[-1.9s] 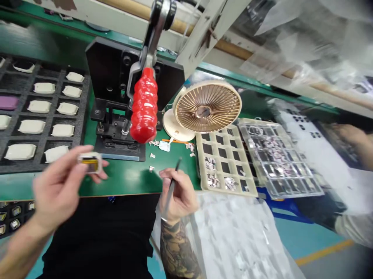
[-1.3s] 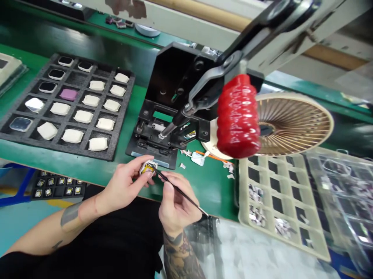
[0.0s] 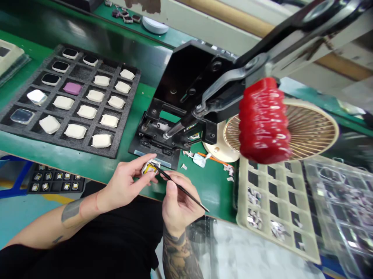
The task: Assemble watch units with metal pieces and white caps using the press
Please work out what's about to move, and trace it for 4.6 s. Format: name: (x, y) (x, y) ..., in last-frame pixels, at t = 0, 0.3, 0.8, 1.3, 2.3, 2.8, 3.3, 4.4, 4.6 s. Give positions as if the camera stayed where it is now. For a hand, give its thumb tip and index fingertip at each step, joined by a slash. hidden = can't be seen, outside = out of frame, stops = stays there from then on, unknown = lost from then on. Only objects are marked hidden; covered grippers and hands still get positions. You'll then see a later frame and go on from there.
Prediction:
open watch body with yellow-taped battery: (151, 168) (151, 170) (148, 163) (151, 168) (151, 172) (151, 177) (156, 178) (163, 182) (164, 184)
black tweezers: (182, 190) (179, 179) (183, 179) outside (208, 188) stops
small metal piece: hidden hidden hidden hidden hidden hidden hidden (182, 182) (172, 186)
left hand: (155, 174)/(158, 155) (154, 178)/(157, 157) (147, 164)/(152, 150) (154, 169)/(152, 153) (153, 176)/(148, 165) (152, 181)/(150, 171) (155, 182)/(155, 174) (163, 184)/(166, 186) (162, 186)/(166, 187)
right hand: (168, 181)/(170, 177) (172, 181)/(170, 176) (175, 176)/(177, 172) outside (265, 197)/(260, 194) (284, 203)/(272, 196) (269, 200)/(263, 200) (181, 185)/(180, 185) (175, 186)/(169, 183)

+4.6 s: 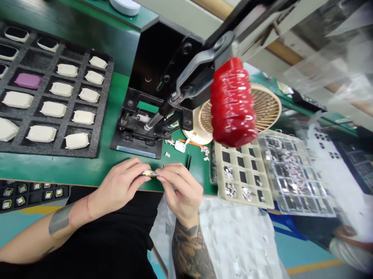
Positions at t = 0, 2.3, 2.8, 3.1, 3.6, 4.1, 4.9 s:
open watch body with yellow-taped battery: (150, 174) (135, 164) (140, 159) (139, 162) (141, 162) (143, 162) (145, 165)
white watch cap: hidden (253, 252) (145, 171) (141, 161) (143, 162) (146, 167) (147, 167)
left hand: (148, 176)/(152, 177) (139, 169)/(138, 151) (142, 165)/(144, 152) (139, 166)/(144, 152) (141, 167)/(144, 150) (146, 175)/(146, 152) (144, 173)/(149, 155)
right hand: (160, 174)/(154, 173) (259, 262)/(266, 250) (149, 177)/(148, 167) (145, 169)/(143, 160) (148, 169)/(151, 154) (146, 170)/(149, 162) (148, 167)/(150, 162)

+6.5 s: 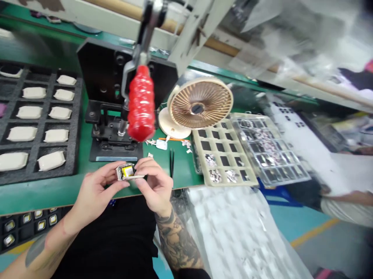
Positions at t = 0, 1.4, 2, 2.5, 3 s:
white watch cap: (135, 177) (131, 171) (136, 168) (140, 163) (188, 161)
left hand: (130, 182)/(126, 164) (129, 179)/(130, 159) (125, 179)/(126, 163) (125, 175)/(129, 164) (122, 178)/(124, 167)
right hand: (135, 180)/(136, 176) (134, 177)/(135, 167) (137, 178)/(145, 174) (141, 169)/(145, 163) (188, 165)/(191, 161)

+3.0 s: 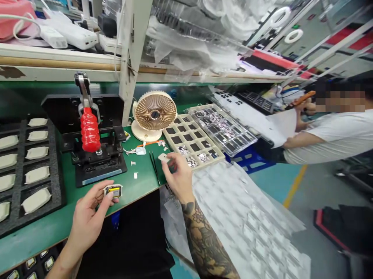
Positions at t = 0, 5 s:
open watch body with yellow-taped battery: (113, 191) (103, 184)
left hand: (111, 193)/(111, 183) (106, 184)/(105, 176)

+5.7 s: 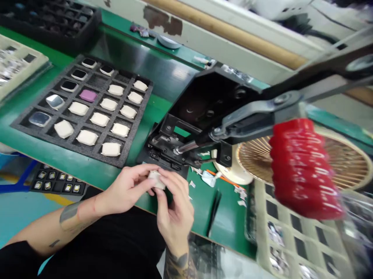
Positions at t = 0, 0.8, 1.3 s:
open watch body with yellow-taped battery: (154, 181) (156, 182) (146, 197)
white watch cap: (156, 180) (157, 179) (148, 195)
left hand: (158, 182)/(164, 171) (157, 187)/(161, 169) (146, 202)/(152, 185)

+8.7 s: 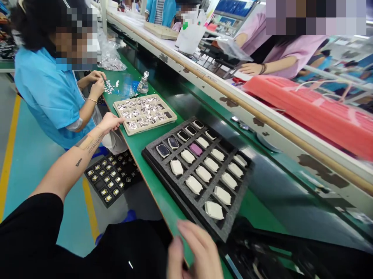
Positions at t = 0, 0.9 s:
small metal piece: (125, 120) (134, 131)
left hand: (124, 115)/(121, 119) (134, 128)/(136, 132)
right hand: (173, 232)/(175, 221) (135, 130)/(135, 131)

